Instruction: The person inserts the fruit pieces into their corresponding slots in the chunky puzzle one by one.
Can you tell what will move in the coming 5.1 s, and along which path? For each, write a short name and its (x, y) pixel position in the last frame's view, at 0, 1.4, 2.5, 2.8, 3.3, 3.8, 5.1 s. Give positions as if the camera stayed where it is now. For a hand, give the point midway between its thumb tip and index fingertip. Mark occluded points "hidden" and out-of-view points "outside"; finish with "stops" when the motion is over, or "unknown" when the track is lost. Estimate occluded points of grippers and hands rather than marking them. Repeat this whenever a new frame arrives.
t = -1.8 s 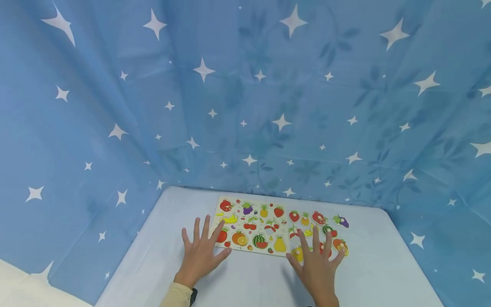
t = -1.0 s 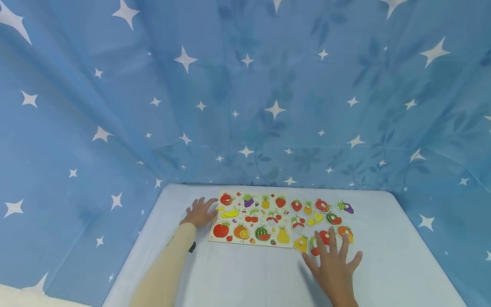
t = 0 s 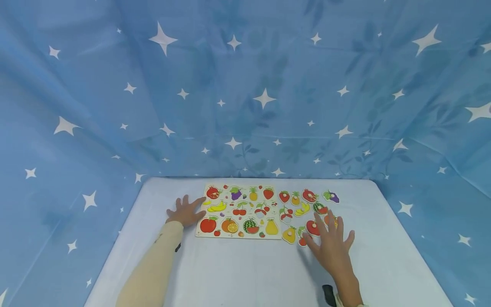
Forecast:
red pomegranate puzzle piece: (310, 196) (309, 195) (283, 189) (262, 187) (224, 192) (213, 192) (213, 191)
right hand: (314, 228) (314, 197) (288, 188) (265, 187) (227, 192) (215, 192) (235, 180)

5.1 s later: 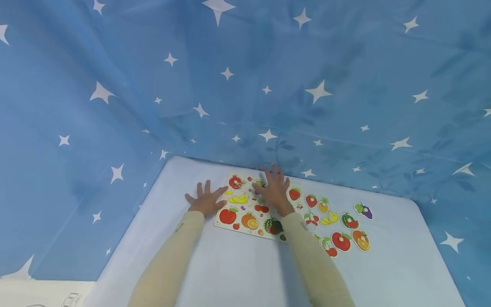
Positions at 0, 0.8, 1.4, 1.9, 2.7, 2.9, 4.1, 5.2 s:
purple grape puzzle piece: (364, 211) (364, 210) (364, 210) (365, 210) (359, 208) (353, 206) (284, 189) (259, 188)
right hand: (262, 175) (354, 200) (371, 211) (372, 211) (365, 210) (359, 207) (289, 191) (265, 188)

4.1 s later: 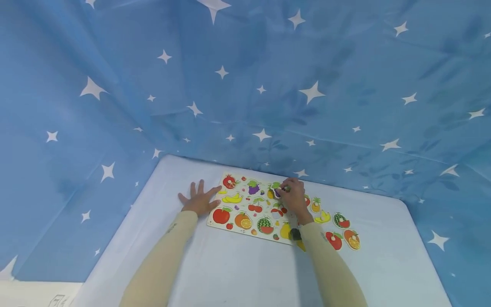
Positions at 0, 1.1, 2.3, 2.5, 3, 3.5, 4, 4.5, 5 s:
purple grape puzzle piece: (278, 189) (253, 188) stops
right hand: (283, 191) (258, 188) (256, 185) (264, 182) (290, 182) (313, 193) (323, 200) (320, 203) (318, 205)

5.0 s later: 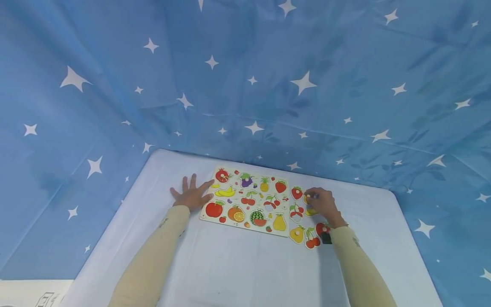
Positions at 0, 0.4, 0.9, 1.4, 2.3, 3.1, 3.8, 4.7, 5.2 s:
pineapple puzzle piece: (308, 198) (308, 198) (307, 193) (293, 189) (264, 186) stops
right hand: (310, 198) (311, 197) (312, 192) (297, 187) (270, 185) (265, 184) (269, 178) (302, 189) (305, 192)

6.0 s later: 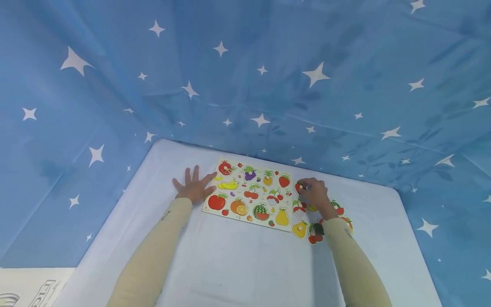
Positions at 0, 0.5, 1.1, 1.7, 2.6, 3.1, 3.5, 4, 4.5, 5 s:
strawberry puzzle piece: (300, 188) (300, 187) (300, 184) (288, 181) (284, 180) stops
right hand: (303, 187) (303, 187) (303, 183) (293, 181) (287, 180) (286, 180) (285, 177) (310, 181) (332, 194) (325, 205)

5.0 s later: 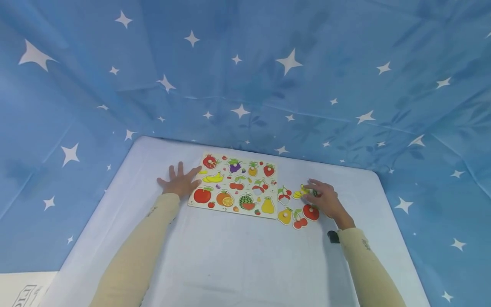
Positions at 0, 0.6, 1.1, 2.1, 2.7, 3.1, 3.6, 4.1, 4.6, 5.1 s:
banana puzzle piece: (301, 193) (300, 192) (296, 190) (243, 178) (211, 178) stops
right hand: (308, 193) (305, 193) (302, 190) (250, 178) (218, 177) (215, 177) (215, 177) (217, 174) (231, 178) (257, 183)

